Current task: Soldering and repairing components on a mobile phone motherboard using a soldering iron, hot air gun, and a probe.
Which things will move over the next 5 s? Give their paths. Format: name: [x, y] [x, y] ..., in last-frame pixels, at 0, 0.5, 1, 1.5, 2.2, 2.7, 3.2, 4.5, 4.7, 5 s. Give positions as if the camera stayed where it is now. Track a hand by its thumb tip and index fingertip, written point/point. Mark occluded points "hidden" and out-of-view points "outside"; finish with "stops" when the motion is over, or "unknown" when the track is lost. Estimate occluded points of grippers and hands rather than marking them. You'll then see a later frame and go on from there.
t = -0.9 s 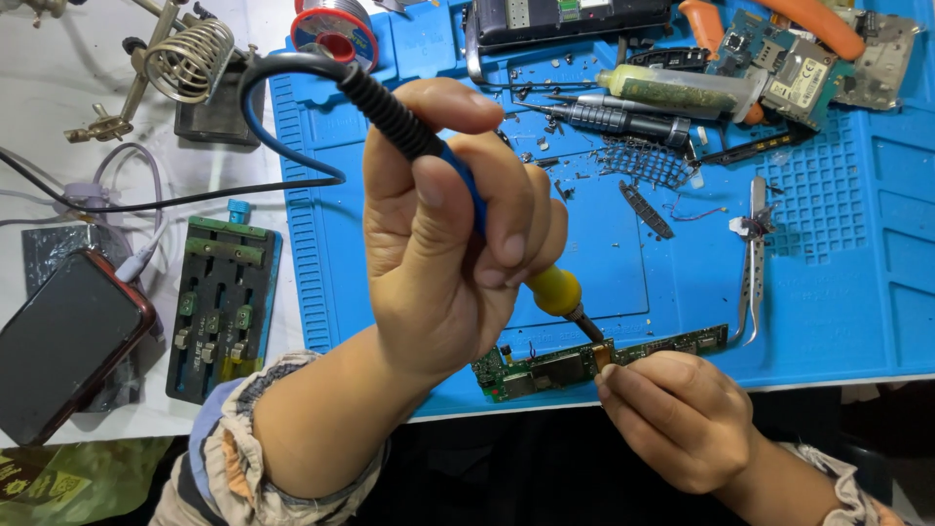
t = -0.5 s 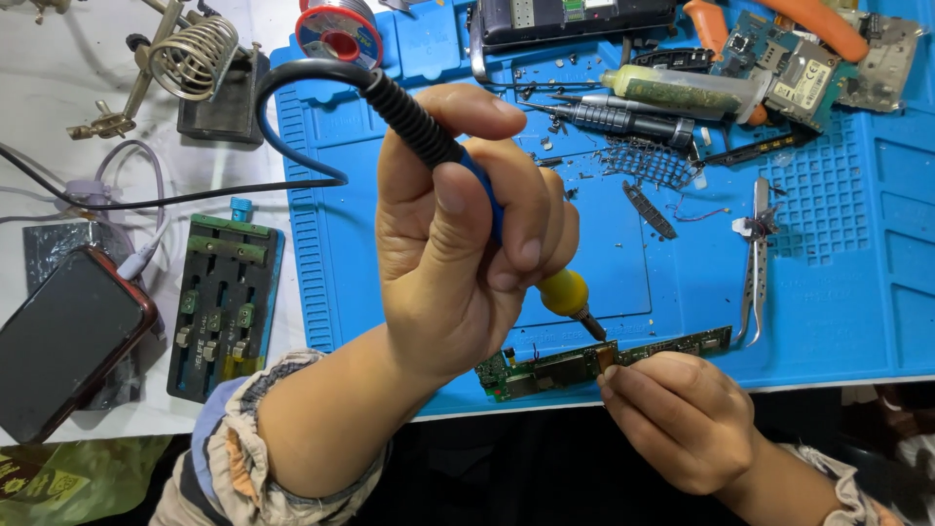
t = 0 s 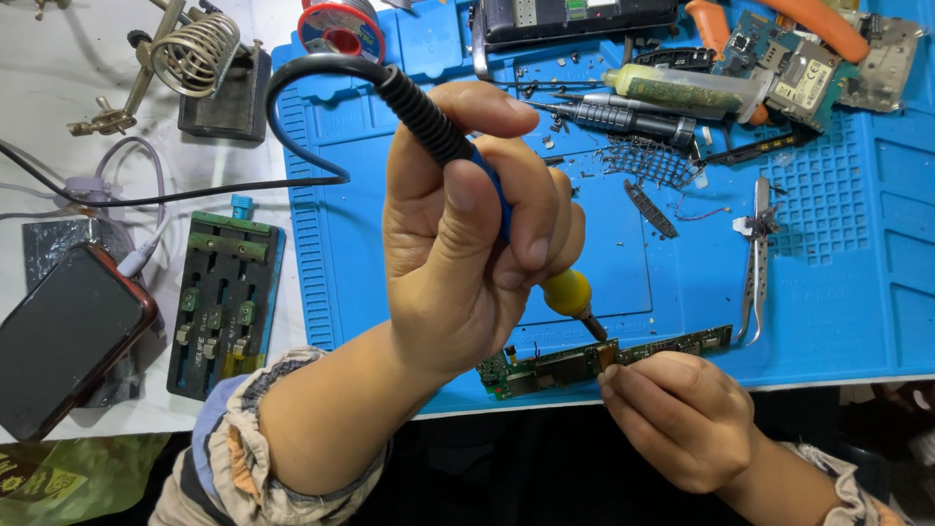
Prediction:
blue and yellow soldering iron: [504, 216] [503, 220] [512, 215] [515, 210] [515, 209] [516, 212] [487, 212] [506, 223] [505, 232] [501, 240]
left hand: [464, 176]/[520, 133] [465, 179]/[521, 137] [475, 167]/[534, 118] [488, 152]/[535, 106] [490, 146]/[536, 101] [491, 149]/[537, 103] [443, 151]/[495, 102] [466, 167]/[526, 113] [473, 162]/[528, 115] [479, 169]/[533, 119]
right hand: [604, 380]/[610, 385] [606, 384]/[608, 386] [607, 382]/[609, 385] [605, 377]/[609, 385] [604, 377]/[608, 384] [605, 380]/[608, 386] [601, 381]/[605, 389] [604, 385]/[604, 390] [602, 383]/[606, 394] [599, 400]/[600, 403]

